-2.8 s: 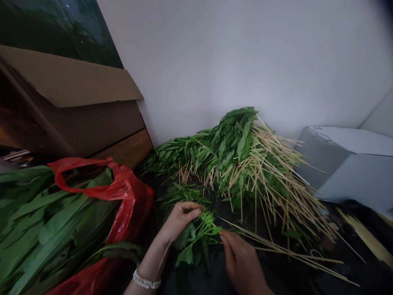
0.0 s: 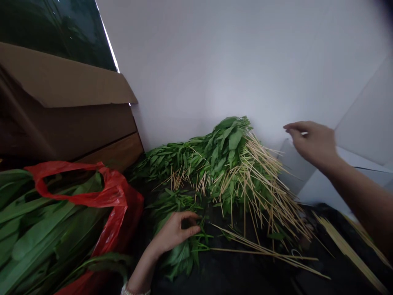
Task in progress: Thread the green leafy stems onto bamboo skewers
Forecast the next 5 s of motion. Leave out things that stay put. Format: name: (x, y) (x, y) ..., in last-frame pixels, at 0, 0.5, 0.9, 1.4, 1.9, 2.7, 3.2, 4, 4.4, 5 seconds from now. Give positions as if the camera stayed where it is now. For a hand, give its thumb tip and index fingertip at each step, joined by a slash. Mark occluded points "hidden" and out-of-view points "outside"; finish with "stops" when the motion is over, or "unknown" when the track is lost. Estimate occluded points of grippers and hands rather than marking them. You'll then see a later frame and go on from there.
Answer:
bamboo skewer: (263, 253) (263, 253) (277, 265) (259, 260) (248, 254) (241, 256) (243, 256) (243, 259) (244, 261) (246, 265)
green leafy stem: hidden hidden hidden (180, 219) (185, 220) (193, 229) (195, 230) (195, 233) (197, 234) (202, 238)
left hand: (201, 227)/(201, 220) (211, 245)/(212, 236) (205, 233)/(198, 240) (196, 216)/(199, 214) (197, 217)/(198, 214) (199, 214)/(199, 207) (201, 217)/(200, 210) (202, 218)/(201, 215) (204, 221)/(200, 218) (207, 227)/(205, 226)
right hand: (291, 128)/(283, 129) (249, 256)/(239, 257) (241, 250)/(236, 255) (227, 226)/(217, 217) (224, 229)/(218, 221) (225, 235)/(216, 221) (225, 235)/(216, 222) (223, 237)/(214, 225) (224, 238)/(214, 226) (219, 236)/(210, 228)

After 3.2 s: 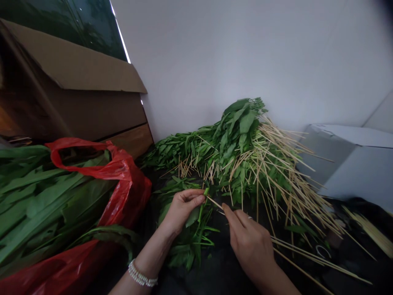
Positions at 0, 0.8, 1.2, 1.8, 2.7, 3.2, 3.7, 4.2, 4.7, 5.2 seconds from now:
bamboo skewer: (255, 235) (253, 238) (253, 241) (254, 245) (252, 238) (251, 237) (251, 237) (252, 238) (251, 241) (251, 246)
green leafy stem: (200, 211) (200, 215) (202, 216) (208, 221) (205, 223) (205, 223) (204, 224) (205, 224) (206, 226) (201, 231)
green leafy stem: hidden hidden hidden hidden (193, 211) (197, 211) (197, 212) (198, 212) (202, 218) (198, 227)
left hand: (207, 198)/(206, 193) (208, 200)/(207, 198) (209, 203)/(206, 202) (213, 210)/(211, 209) (205, 201)/(203, 198) (207, 202)/(204, 196) (207, 201)/(204, 197) (209, 202)/(207, 196) (210, 202)/(208, 202) (197, 191)/(201, 187)
right hand: (234, 219)/(223, 205) (231, 221)/(221, 209) (232, 223)/(221, 210) (226, 220)/(217, 212) (230, 217)/(220, 207) (228, 219)/(219, 209) (228, 219)/(219, 209) (230, 219)/(220, 209) (228, 220)/(218, 211) (222, 224)/(214, 225)

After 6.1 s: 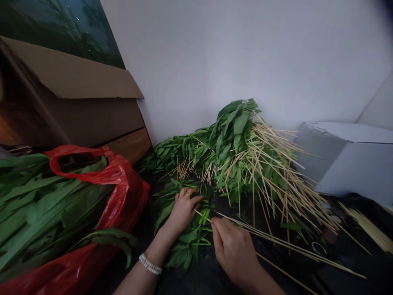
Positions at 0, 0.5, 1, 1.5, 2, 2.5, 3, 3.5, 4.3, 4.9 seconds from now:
bamboo skewer: (246, 246) (246, 246) (246, 241) (245, 237) (246, 238) (246, 239) (246, 240) (247, 252) stops
green leafy stem: (200, 231) (199, 231) (201, 225) (203, 223) (203, 223) (203, 224) (203, 225) hidden hidden hidden
green leafy stem: (196, 228) (196, 227) (198, 222) (199, 220) (200, 221) (200, 221) (201, 223) hidden hidden hidden
green leafy stem: (184, 195) (185, 191) (186, 194) (187, 200) (191, 204) (194, 206) (198, 214) hidden hidden hidden
left hand: (199, 204)/(204, 198) (190, 190)/(189, 188) (194, 192)/(194, 187) (202, 199)/(202, 194) (204, 201)/(203, 198) (204, 202)/(204, 201) (209, 208)/(207, 211) (196, 200)/(199, 198) (199, 205)/(202, 202) (196, 196)/(199, 194)
right hand: (216, 225)/(210, 227) (217, 225)/(211, 229) (222, 221)/(214, 216) (223, 219)/(215, 213) (225, 220)/(216, 213) (226, 220)/(216, 213) (226, 222)/(215, 213) (210, 240)/(203, 241) (209, 247)/(202, 247) (210, 245)/(203, 246)

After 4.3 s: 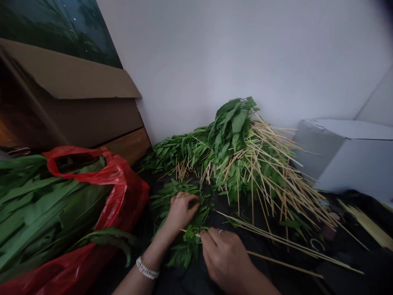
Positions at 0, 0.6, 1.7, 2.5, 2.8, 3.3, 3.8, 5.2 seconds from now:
bamboo skewer: (247, 252) (247, 251) (245, 238) (246, 236) (246, 236) (247, 238) (245, 241) (244, 248)
green leafy stem: (188, 201) (186, 194) (184, 191) (187, 196) (189, 199) (191, 202) (193, 209) hidden
left hand: (198, 204)/(201, 201) (195, 195)/(198, 193) (194, 192)/(193, 185) (198, 196)/(199, 192) (201, 199)/(200, 195) (202, 201)/(201, 198) (202, 203)/(201, 206) (193, 191)/(194, 190)
right hand: (208, 246)/(202, 246) (210, 244)/(202, 245) (221, 219)/(214, 218) (223, 217)/(214, 212) (223, 217)/(215, 212) (223, 217)/(214, 213) (222, 221)/(213, 216) (214, 230)/(206, 223)

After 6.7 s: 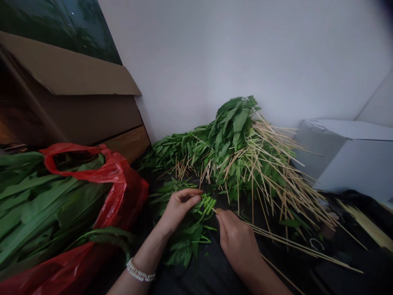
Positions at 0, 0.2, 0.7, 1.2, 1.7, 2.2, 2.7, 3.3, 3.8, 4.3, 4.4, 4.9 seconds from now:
bamboo skewer: (246, 238) (245, 238) (245, 240) (242, 254) (244, 253) (245, 237) (245, 237) (245, 237) (244, 239) stops
green leafy stem: hidden hidden hidden hidden (181, 195) (184, 193) (189, 200) (190, 201) (190, 204) (189, 209) stops
left hand: (202, 197)/(202, 193) (202, 198)/(202, 195) (201, 201)/(202, 200) (193, 195)/(197, 190) (191, 199)/(193, 195) (195, 190)/(195, 187) (201, 196)/(202, 192) (201, 197)/(202, 194) (203, 202)/(204, 193) (206, 214)/(206, 211) (206, 213)/(206, 211) (201, 204)/(200, 201)
right hand: (223, 217)/(214, 213) (223, 218)/(214, 213) (222, 221)/(213, 215) (209, 237)/(200, 232) (210, 236)/(202, 232) (221, 217)/(213, 213) (223, 215)/(215, 211) (223, 217)/(214, 213) (222, 218)/(212, 214) (219, 221)/(209, 218) stops

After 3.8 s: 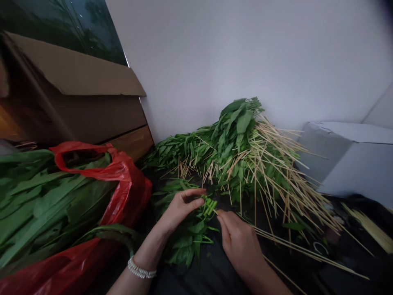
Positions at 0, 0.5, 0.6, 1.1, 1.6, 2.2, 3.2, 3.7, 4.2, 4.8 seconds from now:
bamboo skewer: (247, 240) (245, 242) (246, 242) (245, 241) (246, 242) (223, 207) (222, 167) (251, 89) (265, 115) (265, 115)
left hand: (206, 202)/(206, 193) (209, 214)/(208, 211) (209, 213)/(209, 211) (204, 204)/(203, 201) (205, 206)/(207, 204) (175, 179)/(189, 181) (175, 182)/(187, 189) (176, 182)/(188, 192) (177, 181)/(188, 190) (188, 185)/(194, 192)
right hand: (224, 218)/(215, 214) (221, 221)/(212, 219) (222, 221)/(212, 218) (222, 221)/(212, 217) (222, 221)/(213, 219) (227, 213)/(223, 211) (236, 186)/(232, 182) (261, 101)/(258, 97) unknown

